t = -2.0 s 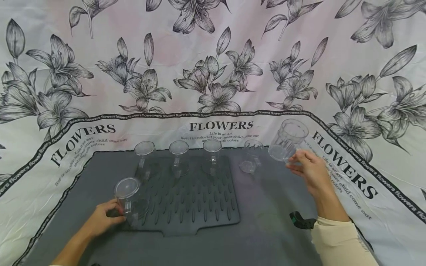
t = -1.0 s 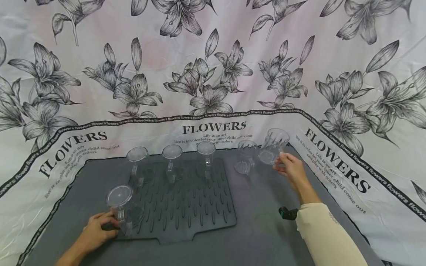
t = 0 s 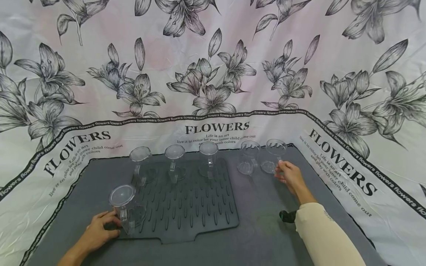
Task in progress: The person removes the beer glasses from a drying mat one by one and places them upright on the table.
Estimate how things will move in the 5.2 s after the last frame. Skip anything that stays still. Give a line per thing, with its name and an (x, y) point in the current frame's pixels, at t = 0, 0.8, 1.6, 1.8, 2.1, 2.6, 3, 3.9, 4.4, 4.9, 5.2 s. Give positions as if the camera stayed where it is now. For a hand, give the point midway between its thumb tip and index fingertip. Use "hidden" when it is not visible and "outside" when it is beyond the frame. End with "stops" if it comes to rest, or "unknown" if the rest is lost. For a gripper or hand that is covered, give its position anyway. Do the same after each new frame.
right hand: (281, 163) (285, 163) (291, 155) (287, 155) (275, 155) (251, 161) (232, 163) (182, 179) (163, 192) (145, 210) (138, 218)

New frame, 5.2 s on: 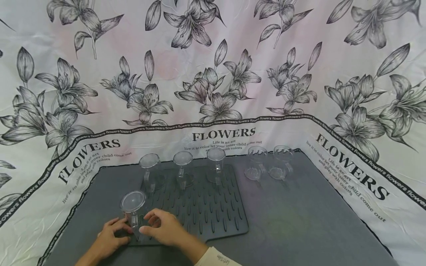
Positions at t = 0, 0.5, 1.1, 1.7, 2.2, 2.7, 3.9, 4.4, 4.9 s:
clear beer mug: (136, 214) (136, 214) (136, 213) (153, 197) (181, 182) (208, 170) (249, 155) (250, 161) (248, 164)
left hand: (136, 235) (135, 234) (135, 233) (135, 231) (135, 232) (136, 233) (137, 234) (137, 233) (143, 207)
right hand: (148, 223) (138, 231) (135, 232) (155, 215) (185, 202) (212, 193) (260, 173) (258, 178) (255, 184)

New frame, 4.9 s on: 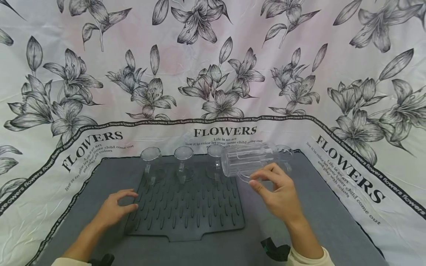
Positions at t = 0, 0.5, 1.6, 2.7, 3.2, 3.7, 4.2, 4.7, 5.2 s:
clear beer mug: (248, 161) (240, 164) (224, 172) (220, 167) (231, 158) (260, 148) (283, 142) (305, 138) (311, 138)
left hand: (144, 199) (176, 169) (209, 168) (209, 176) (204, 177) (176, 183) (155, 193) (146, 205) (143, 218)
right hand: (254, 181) (244, 187) (228, 196) (239, 179) (248, 176) (275, 164) (297, 159) (316, 156) (321, 152)

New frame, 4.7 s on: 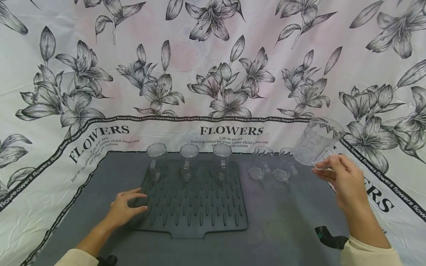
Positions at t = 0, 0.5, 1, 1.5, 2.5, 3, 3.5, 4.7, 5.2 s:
clear beer mug: (317, 142) (320, 142) (318, 146) (320, 150) (312, 167) (310, 167) (311, 167) (308, 166) (308, 166)
left hand: (151, 201) (148, 214) (147, 213) (146, 216) stops
right hand: (327, 161) (331, 158) (329, 160) (329, 161) (320, 176) (319, 178) (320, 174) (347, 151) (323, 147)

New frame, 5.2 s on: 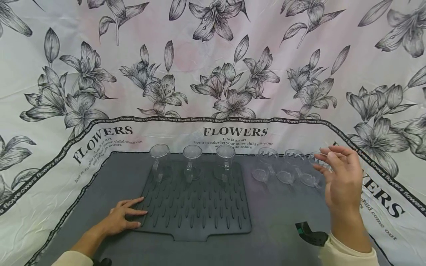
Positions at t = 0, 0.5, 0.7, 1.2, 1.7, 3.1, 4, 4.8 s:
clear beer mug: (225, 163) (225, 163) (225, 163) (225, 163) (225, 163) (225, 163) (226, 164) (237, 162)
right hand: (331, 149) (301, 146) (290, 145) (266, 147) (251, 152) (229, 168) (228, 172) (241, 174)

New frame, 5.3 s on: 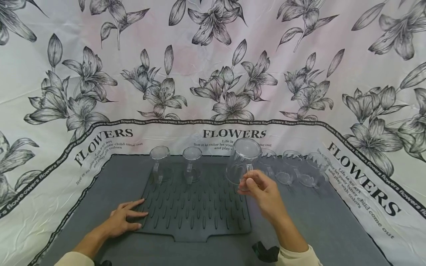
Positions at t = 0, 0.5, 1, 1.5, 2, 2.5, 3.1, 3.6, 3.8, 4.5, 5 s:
clear beer mug: (244, 162) (249, 159) (249, 164) (251, 165) (245, 167) (241, 168) (235, 171) (233, 162) (231, 158) (230, 161) (241, 159)
left hand: (150, 219) (150, 219) (150, 219) (157, 184) (194, 158) (222, 157) (220, 160) (214, 158) (215, 162) (221, 171) (212, 172)
right hand: (248, 179) (256, 175) (257, 178) (251, 183) (246, 188) (242, 192) (238, 190) (250, 175) (252, 170) (250, 171) (254, 177)

